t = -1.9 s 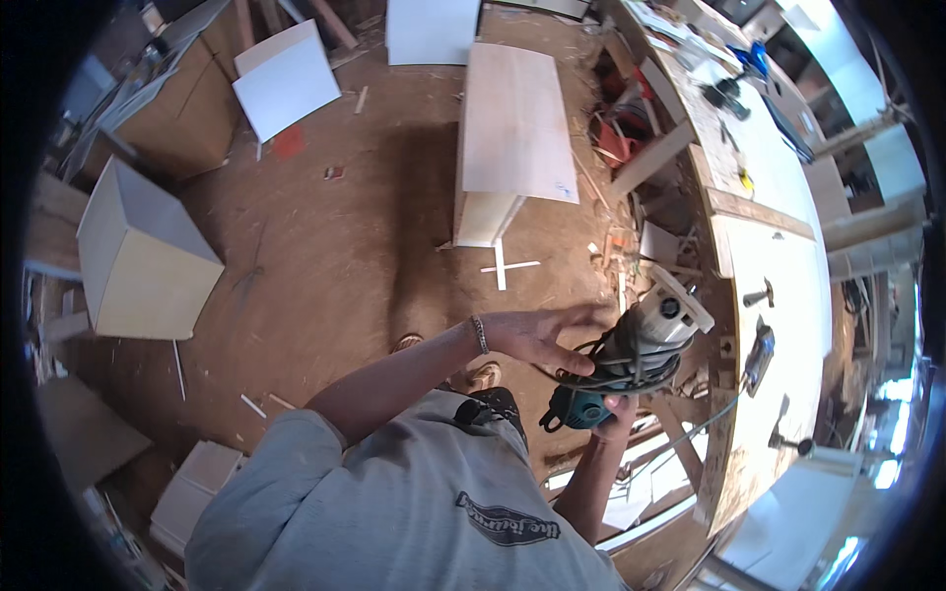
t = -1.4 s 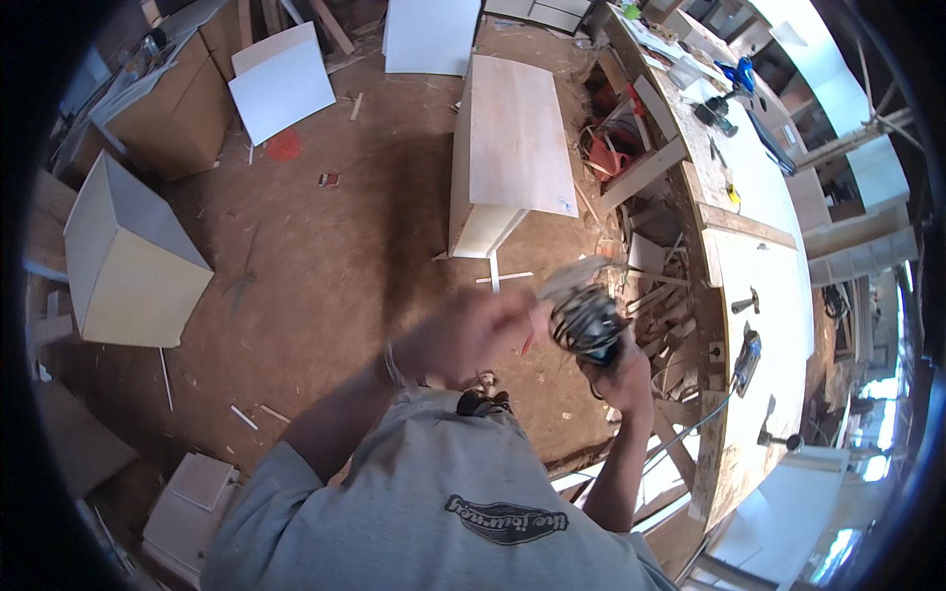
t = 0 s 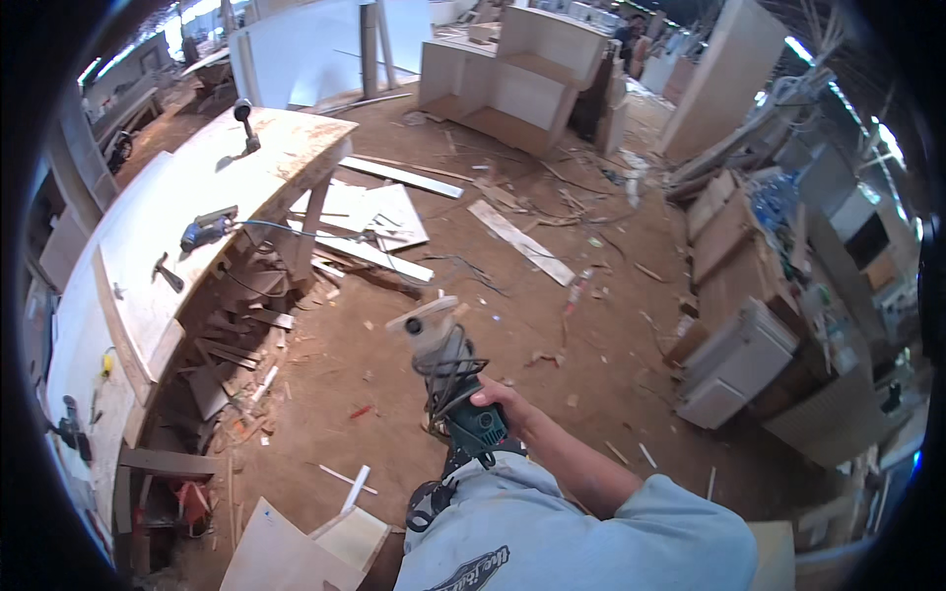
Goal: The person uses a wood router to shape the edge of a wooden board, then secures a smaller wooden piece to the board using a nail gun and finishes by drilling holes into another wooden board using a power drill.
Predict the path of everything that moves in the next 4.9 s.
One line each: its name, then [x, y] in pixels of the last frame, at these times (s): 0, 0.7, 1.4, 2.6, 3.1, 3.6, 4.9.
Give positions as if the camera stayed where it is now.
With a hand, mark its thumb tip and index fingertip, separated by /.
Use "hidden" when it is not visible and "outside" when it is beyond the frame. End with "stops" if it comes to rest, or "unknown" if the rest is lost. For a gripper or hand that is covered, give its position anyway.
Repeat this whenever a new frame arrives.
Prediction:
teal trim router with power cord: [454, 384] [492, 528] [612, 559] outside outside outside outside
left hand: [335, 561]/[340, 564] [336, 555]/[334, 549] [608, 580]/[606, 552] outside outside outside outside
right hand: [479, 405]/[445, 394] [507, 570]/[503, 516] outside/[640, 547] outside outside outside outside

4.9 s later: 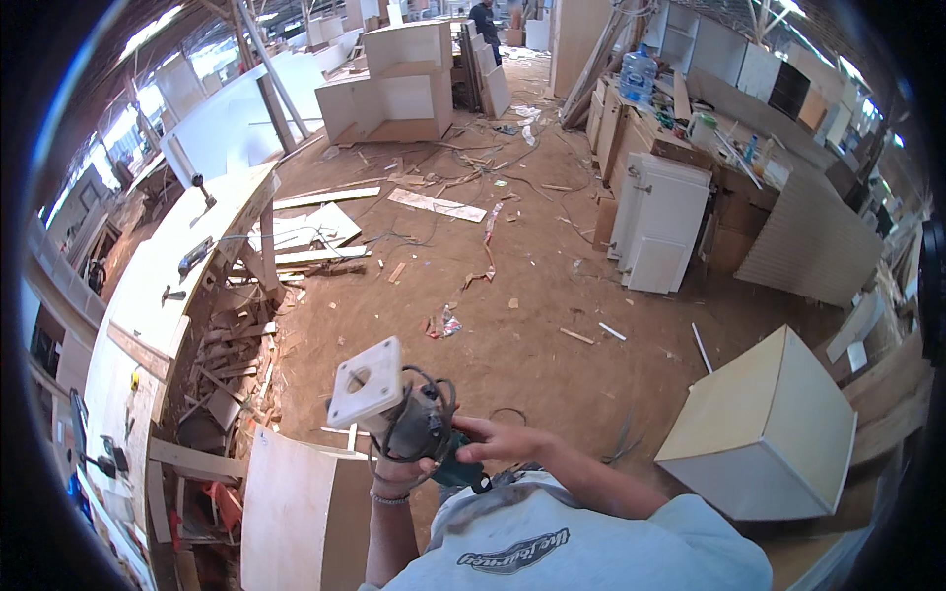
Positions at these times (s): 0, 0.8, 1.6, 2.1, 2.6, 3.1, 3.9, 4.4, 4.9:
teal trim router with power cord: [414, 426] [504, 400] [556, 384] [546, 423] [579, 345] [547, 350] [556, 341] [517, 430] [537, 386]
left hand: [430, 463]/[425, 401] [472, 455]/[428, 388] [514, 418]/[526, 413] [374, 355]/[378, 355] [541, 456]/[557, 459] [584, 472]/[583, 459] [511, 432]/[538, 453] [370, 370]/[379, 376] [427, 483]/[426, 488]
right hand: [455, 455]/[436, 428] [506, 440]/[503, 406] [549, 418]/[552, 386] [576, 445]/[573, 410] [563, 381]/[577, 355] [543, 386]/[558, 358] [542, 383]/[554, 346] [542, 455]/[537, 423] [549, 392]/[522, 380]

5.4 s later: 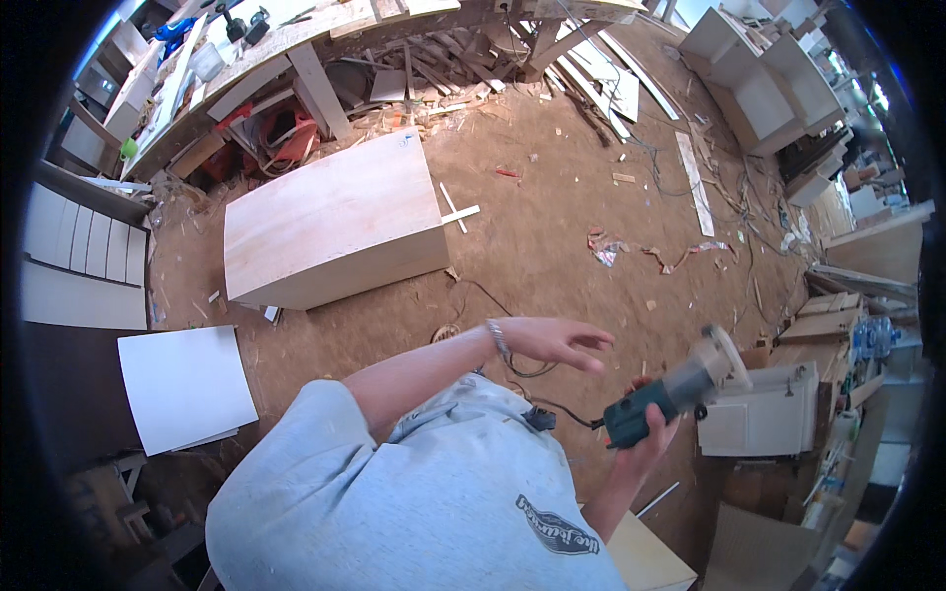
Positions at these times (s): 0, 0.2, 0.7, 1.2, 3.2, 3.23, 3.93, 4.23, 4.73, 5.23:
teal trim router with power cord: [670, 394] [652, 345] [603, 291] [240, 64] outside outside outside outside outside [509, 1]
left hand: [593, 371]/[604, 344] [639, 394]/[659, 378] [616, 314]/[639, 292] [179, 99]/[263, 15] outside outside outside outside outside outside/[532, 7]
right hand: [653, 406]/[661, 380] [632, 375]/[667, 346] [590, 375]/[617, 348] [707, 458]/[710, 454] [631, 33]/[623, 30] [638, 34]/[632, 32] [705, 105]/[703, 103] [643, 27]/[638, 27] outside [569, 7]/[564, 11]

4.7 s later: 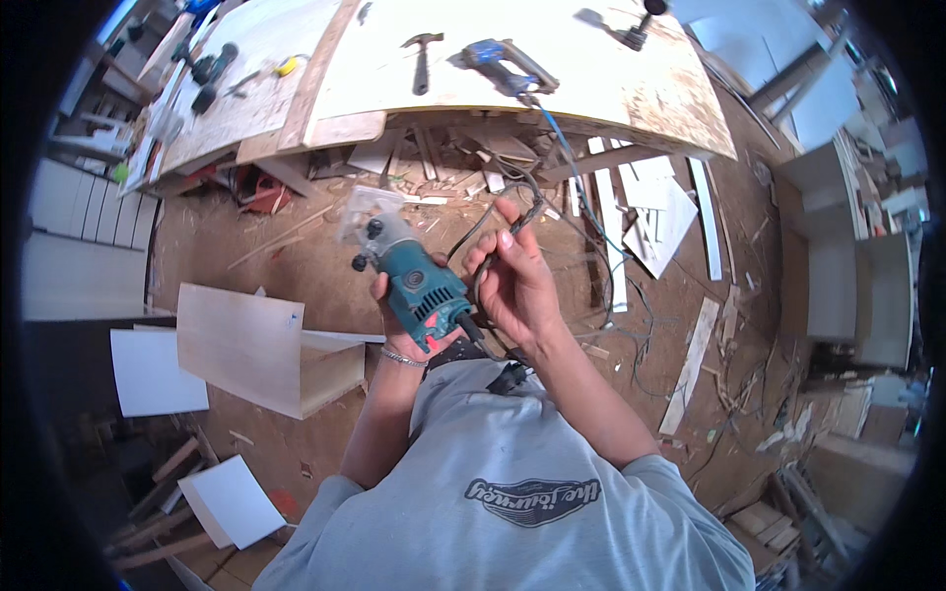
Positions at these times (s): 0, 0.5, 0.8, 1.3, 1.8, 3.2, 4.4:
teal trim router with power cord: [406, 275] [312, 283] [272, 333] [301, 335] [348, 329] [340, 349] [301, 373]
left hand: [379, 279]/[444, 264] [312, 307]/[352, 294] [264, 341]/[292, 329] [308, 329]/[315, 331] [352, 322]/[365, 328] [344, 344]/[357, 350] [272, 384]/[285, 346]
right hand: [507, 235]/[496, 213] [527, 199]/[516, 202] [586, 209]/[588, 214] [491, 140]/[496, 142] [495, 174]/[500, 174] [513, 125]/[524, 125] [292, 386]/[290, 357]

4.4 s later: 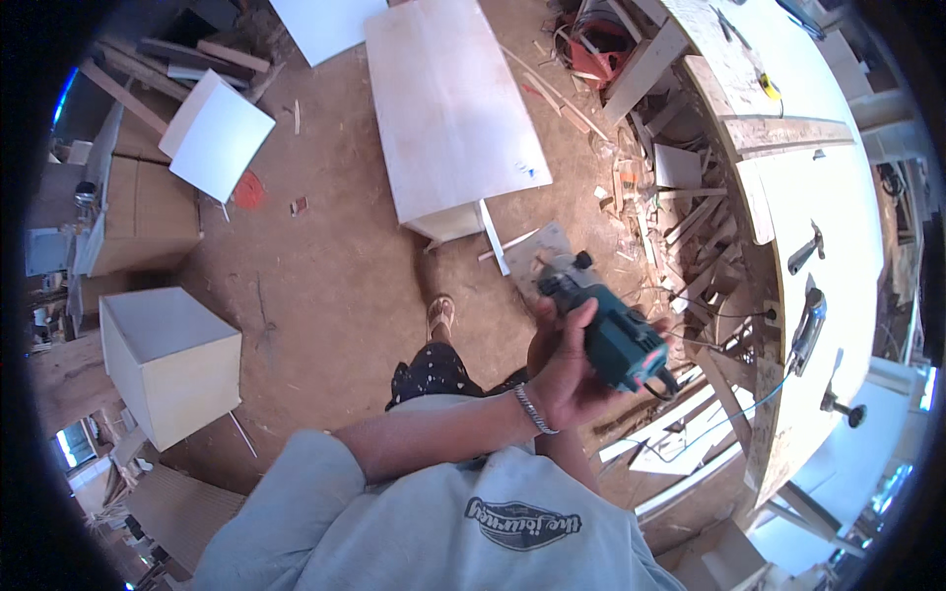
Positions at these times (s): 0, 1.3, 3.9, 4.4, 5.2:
teal trim router with power cord: [599, 322] [321, 423] [378, 210] [387, 206] [426, 201]
left hand: [576, 289]/[648, 308] [270, 468]/[267, 456] unknown
right hand: [545, 286]/[573, 260] [306, 369]/[353, 364] [369, 218]/[388, 186] [372, 212]/[400, 186] [417, 194]/[434, 186]

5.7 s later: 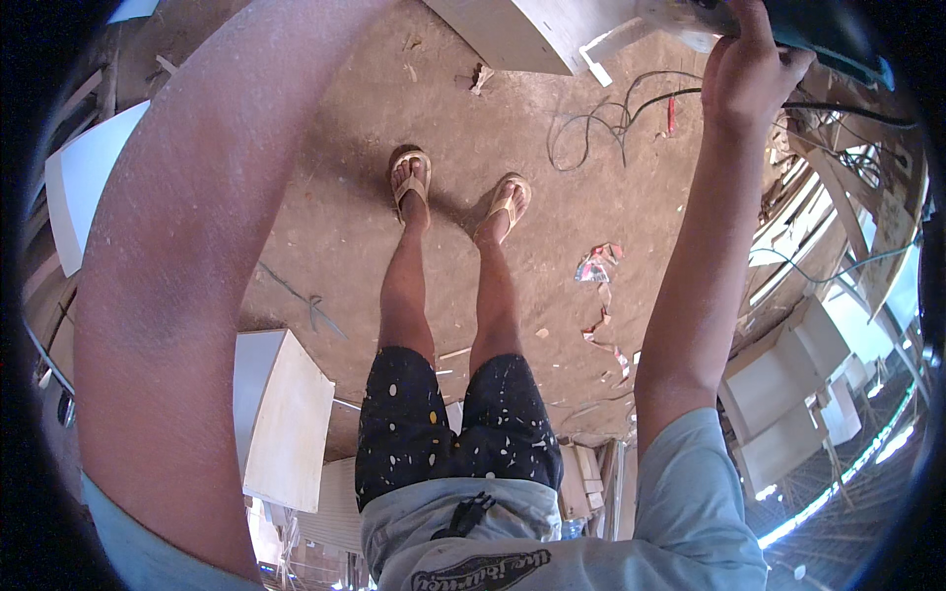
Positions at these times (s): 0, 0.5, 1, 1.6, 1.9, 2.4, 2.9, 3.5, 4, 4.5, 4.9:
teal trim router with power cord: [776, 21] [775, 4] [790, 24] [791, 25] [796, 30] [792, 29] [802, 25] [801, 19] [799, 12] outside hidden
right hand: outside outside outside/[803, 10] outside/[808, 12] outside/[811, 11] [761, 6]/[806, 8] [769, 1]/[819, 12] outside outside unknown

